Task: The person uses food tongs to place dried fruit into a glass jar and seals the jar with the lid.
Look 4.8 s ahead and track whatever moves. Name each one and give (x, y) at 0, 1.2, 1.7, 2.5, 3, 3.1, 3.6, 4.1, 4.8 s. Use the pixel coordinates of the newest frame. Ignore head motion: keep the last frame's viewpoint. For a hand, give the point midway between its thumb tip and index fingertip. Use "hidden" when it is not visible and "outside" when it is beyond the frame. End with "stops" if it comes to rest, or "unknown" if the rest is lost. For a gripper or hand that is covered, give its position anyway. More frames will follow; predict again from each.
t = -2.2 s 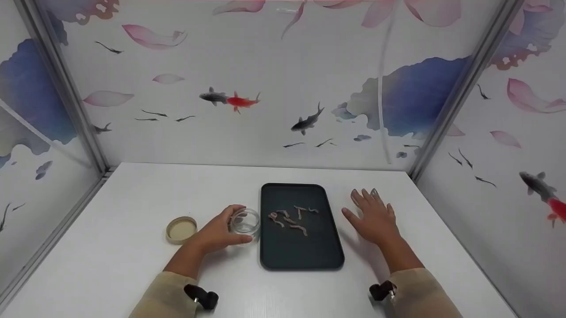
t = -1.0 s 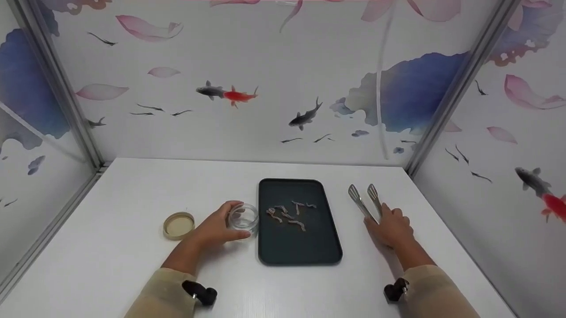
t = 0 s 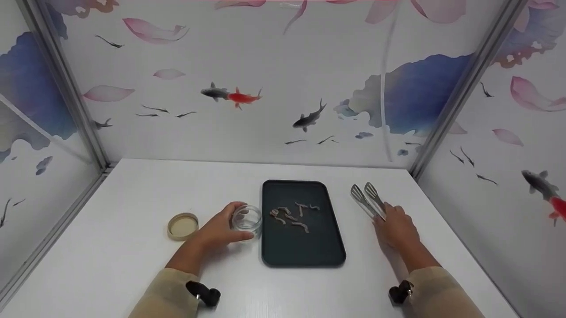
metal food tongs: (372, 204) (342, 206) (337, 213) (338, 213) (335, 209) (332, 209) (315, 207) (296, 207) (278, 215)
short dried fruit strip: (315, 208) (315, 208) (315, 208) (312, 202) (310, 199) (306, 198) (288, 196) (266, 197) (246, 212)
right hand: (383, 211) (353, 213) (347, 221) (348, 222) (343, 218) (340, 218) (325, 214) (305, 214) (288, 221)

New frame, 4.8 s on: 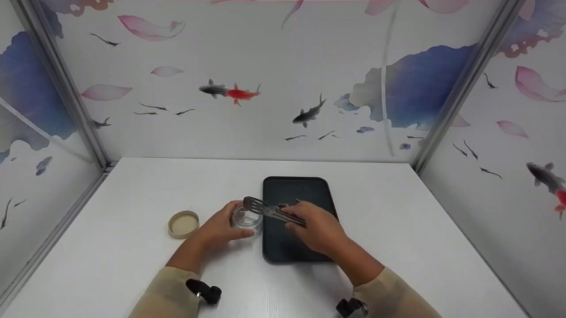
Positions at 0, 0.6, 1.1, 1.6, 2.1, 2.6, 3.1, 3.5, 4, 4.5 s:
metal food tongs: (275, 213) (274, 214) (283, 207) (300, 202) (314, 207) (321, 218) (324, 225) (326, 227) (327, 227) (328, 221)
short dried fruit strip: (247, 209) (250, 222) hidden hidden hidden hidden hidden hidden hidden hidden
right hand: (288, 218) (288, 219) (297, 214) (315, 209) (328, 214) (335, 225) (338, 232) (340, 233) (340, 234) (340, 229)

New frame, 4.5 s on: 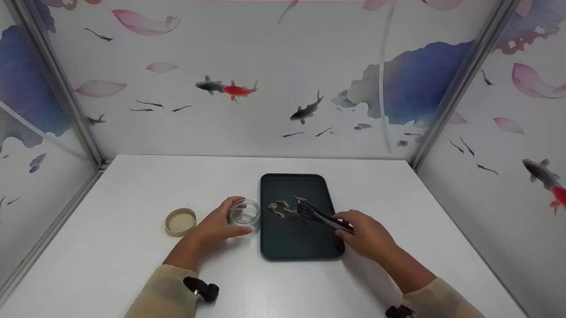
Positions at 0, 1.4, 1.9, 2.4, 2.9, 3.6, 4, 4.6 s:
metal food tongs: (325, 218) (299, 204) (280, 207) (275, 208) (274, 209) (277, 207) (293, 197) (314, 194)
long wavy dried fruit strip: (295, 211) (266, 196) (250, 200) (245, 203) (245, 206) hidden hidden hidden
right hand: (338, 226) (311, 212) (294, 215) (289, 215) (289, 217) (290, 213) (307, 204) (326, 201)

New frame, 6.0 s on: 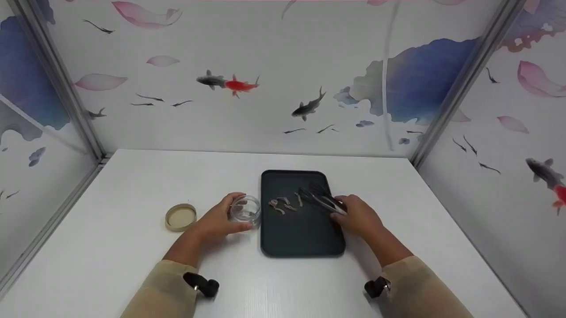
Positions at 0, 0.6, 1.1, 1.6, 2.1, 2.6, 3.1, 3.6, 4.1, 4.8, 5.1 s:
metal food tongs: (325, 201) (325, 200) (324, 195) (311, 197) (297, 204) (280, 205) (272, 206) (272, 205) (275, 203) (299, 198) (308, 198)
thin dried fruit strip: (300, 194) (302, 191) (299, 183) (281, 185) (263, 194) (249, 198) hidden hidden hidden hidden hidden
right hand: (337, 207) (337, 207) (336, 202) (323, 205) (310, 213) (294, 214) (286, 214) (284, 213) (289, 211) (313, 206) (321, 205)

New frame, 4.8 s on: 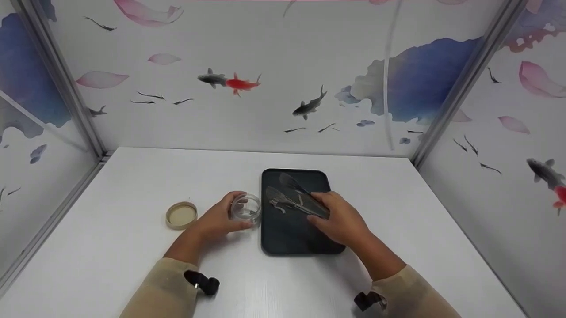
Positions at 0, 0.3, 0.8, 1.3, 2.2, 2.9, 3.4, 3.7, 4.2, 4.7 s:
metal food tongs: (300, 197) (308, 197) (318, 198) (321, 201) (324, 201) (326, 201) (319, 198) (312, 196) (300, 194) (286, 199)
straight dried fruit strip: (301, 200) hidden hidden hidden (305, 194) (306, 192) (298, 186) (289, 184) (276, 181) (260, 186)
right hand: (314, 205) (322, 205) (330, 205) (333, 209) (336, 211) (337, 208) (331, 205) (323, 204) (312, 201) (296, 205)

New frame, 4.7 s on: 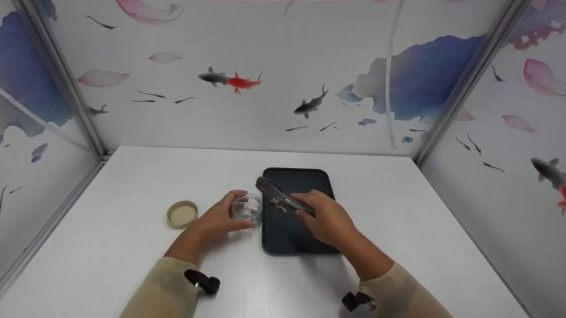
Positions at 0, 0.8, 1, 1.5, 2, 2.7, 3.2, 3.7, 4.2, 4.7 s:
metal food tongs: (287, 198) (268, 206) (268, 206) (269, 205) (289, 196) (304, 194) (307, 197) stops
straight dried fruit strip: (261, 185) (243, 196) (242, 196) hidden hidden hidden hidden hidden hidden hidden
right hand: (297, 204) (281, 213) (281, 214) (283, 212) (303, 204) (317, 202) (319, 204) stops

